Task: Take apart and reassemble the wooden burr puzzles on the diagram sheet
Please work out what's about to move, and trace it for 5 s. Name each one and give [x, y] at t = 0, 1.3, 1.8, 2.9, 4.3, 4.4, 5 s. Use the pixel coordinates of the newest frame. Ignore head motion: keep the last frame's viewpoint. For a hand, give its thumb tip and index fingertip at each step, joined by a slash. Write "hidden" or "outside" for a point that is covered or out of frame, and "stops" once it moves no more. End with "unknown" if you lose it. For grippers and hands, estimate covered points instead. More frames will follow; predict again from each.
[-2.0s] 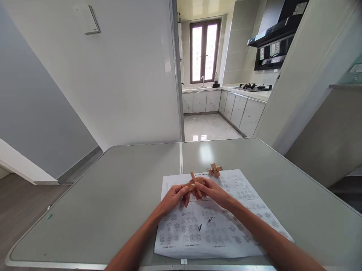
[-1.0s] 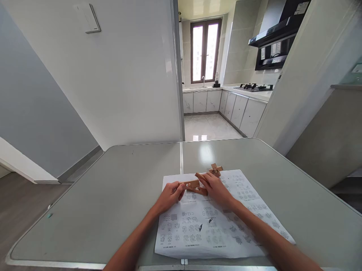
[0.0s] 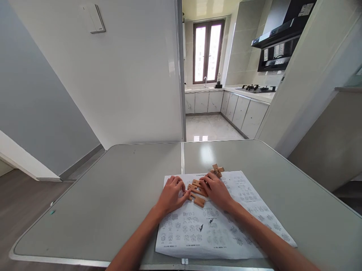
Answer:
flat notched wooden slat: [197, 200] hidden hidden [165, 191] stops
flat notched wooden slat: [197, 190] [178, 178] [176, 182] [172, 180] stops
flat slotted wooden slat: [199, 184] [176, 175] [178, 175] [172, 175] stops
light notched wooden block: [216, 170] [215, 170] [216, 170] [191, 185] [189, 186] stops
light notched wooden block: [218, 173] hidden [217, 173] [189, 183] [187, 187] stops
light notched wooden block: [221, 169] hidden [214, 172] [195, 183] stops
left hand: [189, 191]/[185, 193] [181, 185]/[178, 172] [180, 185]/[178, 171] [191, 186]/[194, 180] [196, 194]/[193, 181] [196, 195]/[193, 181] [193, 189]/[193, 183]
right hand: [201, 180]/[199, 183] [217, 167]/[215, 168] [222, 164]/[221, 163] [194, 192]/[193, 178] [195, 186]/[195, 185] stops

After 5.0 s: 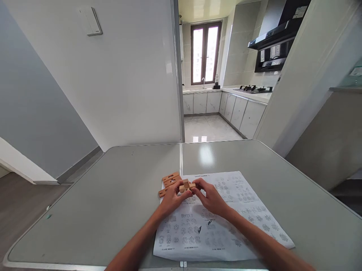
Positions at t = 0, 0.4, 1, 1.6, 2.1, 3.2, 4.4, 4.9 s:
light notched wooden block: [187, 185] [187, 183] [190, 181] [189, 185] [190, 185] [193, 190] [180, 179] [179, 180]
light notched wooden block: [183, 188] [187, 187] [186, 183] [186, 187] [186, 186] [187, 190] [194, 179] [187, 187]
light notched wooden block: [192, 186] [191, 184] [194, 181] [193, 183] [192, 187] [196, 188] [196, 176] [193, 181]
left hand: [191, 190]/[192, 184] [186, 183]/[190, 185] [188, 187]/[190, 175] [194, 195]/[192, 180] [195, 194]/[191, 176] [197, 201]/[194, 180] [185, 185]/[179, 172] [191, 197]/[185, 174]
right hand: [193, 187]/[193, 188] [193, 186]/[193, 184] [190, 187]/[193, 190] [195, 183]/[194, 187] [196, 182]/[195, 188] [195, 184]/[194, 193] [202, 174]/[202, 183] [199, 179]/[198, 183]

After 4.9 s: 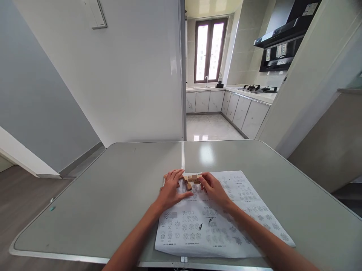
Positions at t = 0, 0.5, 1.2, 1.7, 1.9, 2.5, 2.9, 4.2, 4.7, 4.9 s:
light notched wooden block: [180, 178] hidden hidden hidden [182, 179] [181, 183] [178, 185] stops
light notched wooden block: [195, 178] [193, 183] [193, 184] [193, 184] [194, 177] [191, 181] [188, 182] stops
left hand: [192, 195]/[187, 171] [191, 186]/[193, 179] [191, 186]/[190, 173] [187, 187]/[188, 175] [184, 185]/[184, 169] [182, 190]/[184, 171] [171, 174]/[171, 167] [160, 172]/[165, 169] [161, 172]/[165, 169] [164, 171]/[166, 170]
right hand: [200, 177]/[200, 181] [195, 185]/[192, 183] [194, 187]/[192, 185] [194, 181]/[195, 186] [198, 179]/[201, 182] [194, 190]/[194, 186] [197, 188]/[192, 188] [201, 189]/[197, 194] stops

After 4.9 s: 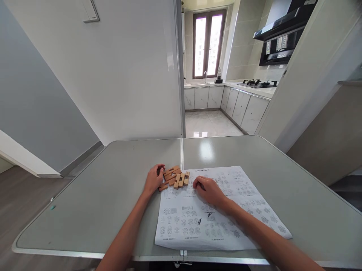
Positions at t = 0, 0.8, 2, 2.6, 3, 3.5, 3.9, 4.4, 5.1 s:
flat notched wooden slat: [166, 186] [166, 186] [166, 186] [168, 184] [169, 184] [164, 182] [196, 183] [189, 174] [202, 178]
flat notched wooden slat: [172, 175] [171, 175] [171, 172] [164, 182] [166, 181] [159, 181] [199, 175] [210, 170] [211, 170]
flat slotted wooden slat: [171, 170] [172, 170] [167, 169] [163, 178] [164, 179] [158, 178] [193, 172] [188, 169] [198, 176]
left hand: [162, 168]/[165, 167] [172, 173]/[169, 170] [174, 175]/[163, 177] [167, 185]/[163, 189] [167, 188]/[162, 189] [160, 186]/[155, 189] [198, 176]/[195, 181] [194, 169]/[194, 176] [204, 180]/[200, 182]
right hand: [200, 186]/[196, 190] [200, 186]/[196, 189] [199, 186]/[195, 190] [199, 186]/[196, 190] [200, 186]/[196, 190] [199, 186]/[196, 190] [199, 172]/[197, 179] [210, 162]/[209, 170] [211, 162]/[208, 170]

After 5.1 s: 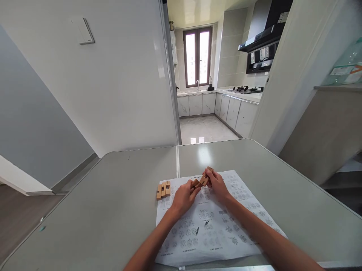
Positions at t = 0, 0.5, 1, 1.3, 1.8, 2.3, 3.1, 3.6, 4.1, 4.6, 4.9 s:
flat notched wooden slat: [196, 186] [196, 189] [192, 198] stops
flat notched wooden slat: [206, 177] [204, 178] [199, 179] [196, 180] [193, 177] [192, 179] [192, 179] [188, 180] [188, 182] [188, 178] [188, 179]
flat slotted wooden slat: [194, 184] [189, 182] [184, 180] [184, 182] [183, 178] [184, 177] [185, 175] [190, 180] [193, 184] stops
left hand: [201, 188]/[197, 190] [200, 191]/[192, 192] [185, 174]/[191, 178] [185, 177]/[190, 178] [184, 176]/[188, 175] [185, 178]/[186, 168] [185, 177]/[191, 173] [191, 180]/[200, 181] [192, 181]/[202, 188] [190, 180]/[196, 172] [191, 181]/[197, 174]
right hand: [206, 169]/[204, 177] [205, 169]/[204, 177] [205, 169]/[198, 176] [201, 174]/[198, 177] [196, 179]/[197, 182] [194, 181]/[191, 183] [197, 180]/[191, 183] [196, 182]/[192, 186] [196, 184]/[191, 189] [196, 182]/[197, 189] [196, 182]/[198, 190]

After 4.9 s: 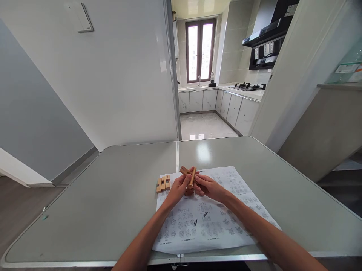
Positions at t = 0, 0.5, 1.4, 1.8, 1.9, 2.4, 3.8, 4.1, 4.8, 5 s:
flat notched wooden slat: [189, 192] [189, 192] [193, 190] [199, 171] [198, 172] [194, 177] [195, 179] stops
flat notched wooden slat: [187, 173] [187, 176] [183, 173] [187, 175] [188, 175] [191, 179] [193, 175] [194, 175] [194, 179] [195, 179]
flat slotted wooden slat: [192, 178] [196, 181] [186, 172] [190, 176] [191, 177] [191, 181] stops
left hand: [191, 175]/[196, 169] [191, 178]/[196, 176] [186, 173]/[191, 175] [193, 179]/[197, 177] [194, 181]/[198, 178] [197, 184]/[201, 182] [197, 181]/[192, 166] [198, 182]/[191, 166] [206, 194]/[191, 167] [200, 184]/[192, 169]
right hand: [195, 176]/[197, 184] [195, 179]/[199, 188] [201, 190]/[207, 192] [210, 168]/[206, 174] [208, 169]/[203, 174] [203, 173]/[198, 176] [202, 174]/[203, 179] [202, 174]/[201, 179] [199, 176]/[197, 179] [200, 175]/[197, 180]

